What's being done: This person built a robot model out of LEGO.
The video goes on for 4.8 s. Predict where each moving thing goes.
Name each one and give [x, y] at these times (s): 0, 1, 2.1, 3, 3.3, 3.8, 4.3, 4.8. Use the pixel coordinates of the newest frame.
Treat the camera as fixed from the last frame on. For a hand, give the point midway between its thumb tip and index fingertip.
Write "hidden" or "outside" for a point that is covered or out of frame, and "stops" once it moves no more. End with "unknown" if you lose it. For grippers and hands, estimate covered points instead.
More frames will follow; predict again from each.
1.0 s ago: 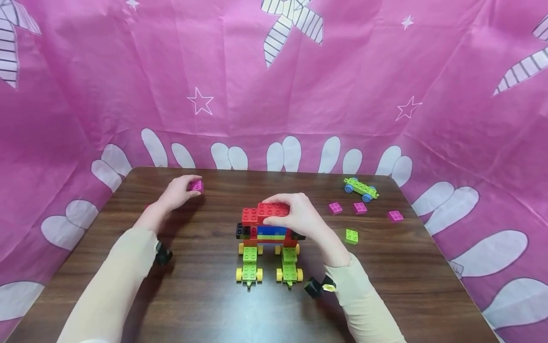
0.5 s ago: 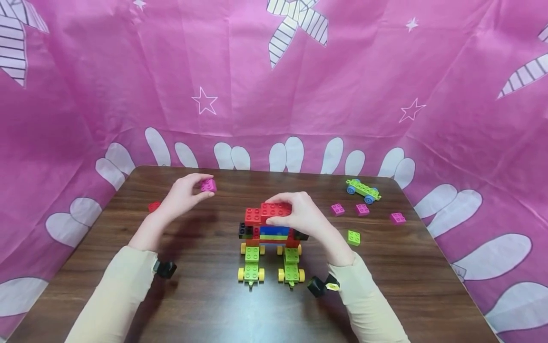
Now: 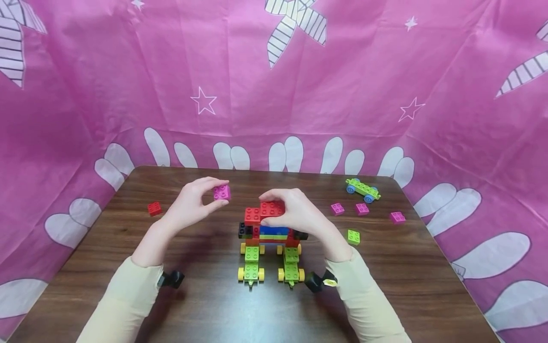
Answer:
pink 2x2 LEGO brick: [223, 192] [239, 209] [243, 210] stops
left hand: [231, 193] [248, 212] [253, 214] stops

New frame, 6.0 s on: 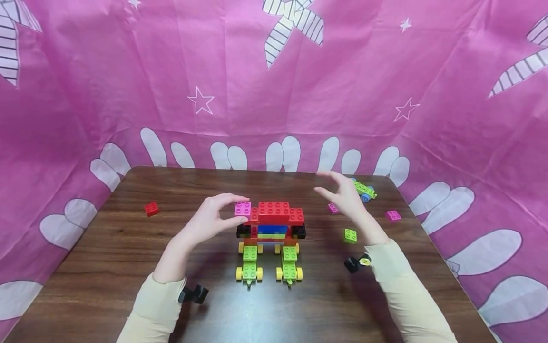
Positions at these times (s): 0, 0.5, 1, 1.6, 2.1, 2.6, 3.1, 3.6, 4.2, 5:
pink 2x2 LEGO brick: [334, 208] [334, 208] [334, 208] [334, 207] [330, 202] [317, 186] [289, 173] [258, 178] [243, 188] [237, 197]
left hand: [252, 213] [252, 212] [252, 212] [252, 212] [252, 212] [252, 210] [246, 204] [242, 186] [243, 189] [238, 197]
right hand: [322, 182] [337, 197] [337, 207] [339, 209] [333, 204] [319, 187] [291, 174] [259, 180] [244, 188] [244, 200]

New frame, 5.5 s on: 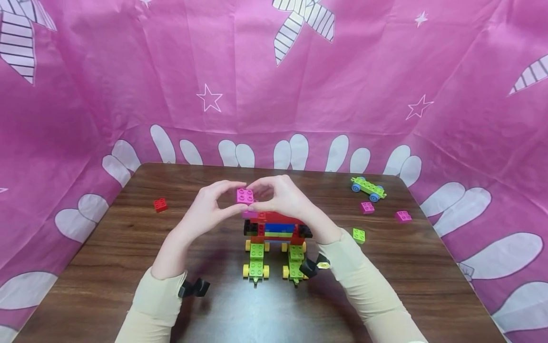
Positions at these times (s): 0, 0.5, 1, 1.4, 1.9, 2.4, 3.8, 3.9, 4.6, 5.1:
right hand: [251, 200] [254, 203] [255, 212] [255, 214] [255, 214] [255, 214] [255, 214] [255, 214] [254, 213] [260, 196]

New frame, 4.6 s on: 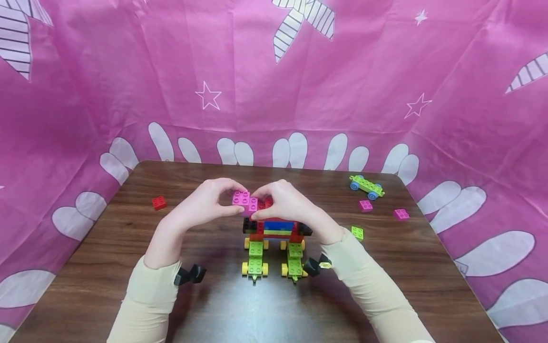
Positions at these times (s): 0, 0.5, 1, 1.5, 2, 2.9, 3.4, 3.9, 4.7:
left hand: [248, 203] [250, 199] [261, 190] [286, 192] [309, 197] [316, 208] [313, 212] stops
right hand: [254, 211] [259, 195] [283, 181] [330, 170] [365, 177] [372, 199] [371, 205] stops

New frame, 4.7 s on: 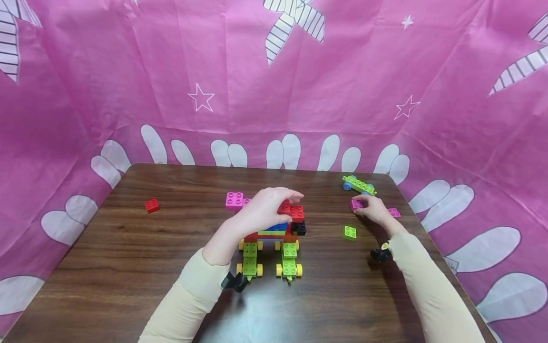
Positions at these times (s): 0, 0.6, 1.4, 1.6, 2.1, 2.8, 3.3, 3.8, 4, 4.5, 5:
pink 2x2 LEGO brick: [356, 204] [346, 194] [323, 193] [319, 196] [313, 203] [309, 207] stops
right hand: [360, 206] [351, 194] [326, 194] [321, 197] [315, 205] [310, 210] [307, 210] stops

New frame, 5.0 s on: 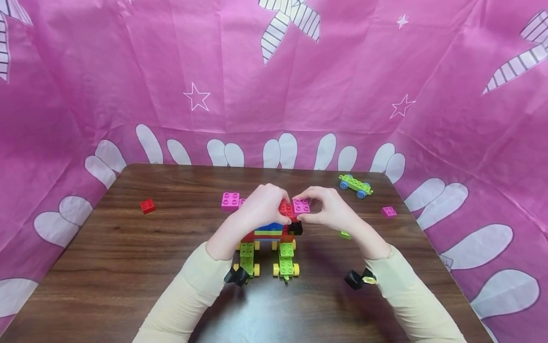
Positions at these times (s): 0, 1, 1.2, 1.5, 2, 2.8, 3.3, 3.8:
left hand: [296, 217] [308, 206] [310, 208] stops
right hand: [301, 211] [335, 188] [353, 183] [377, 181] [401, 189] [395, 208] stops

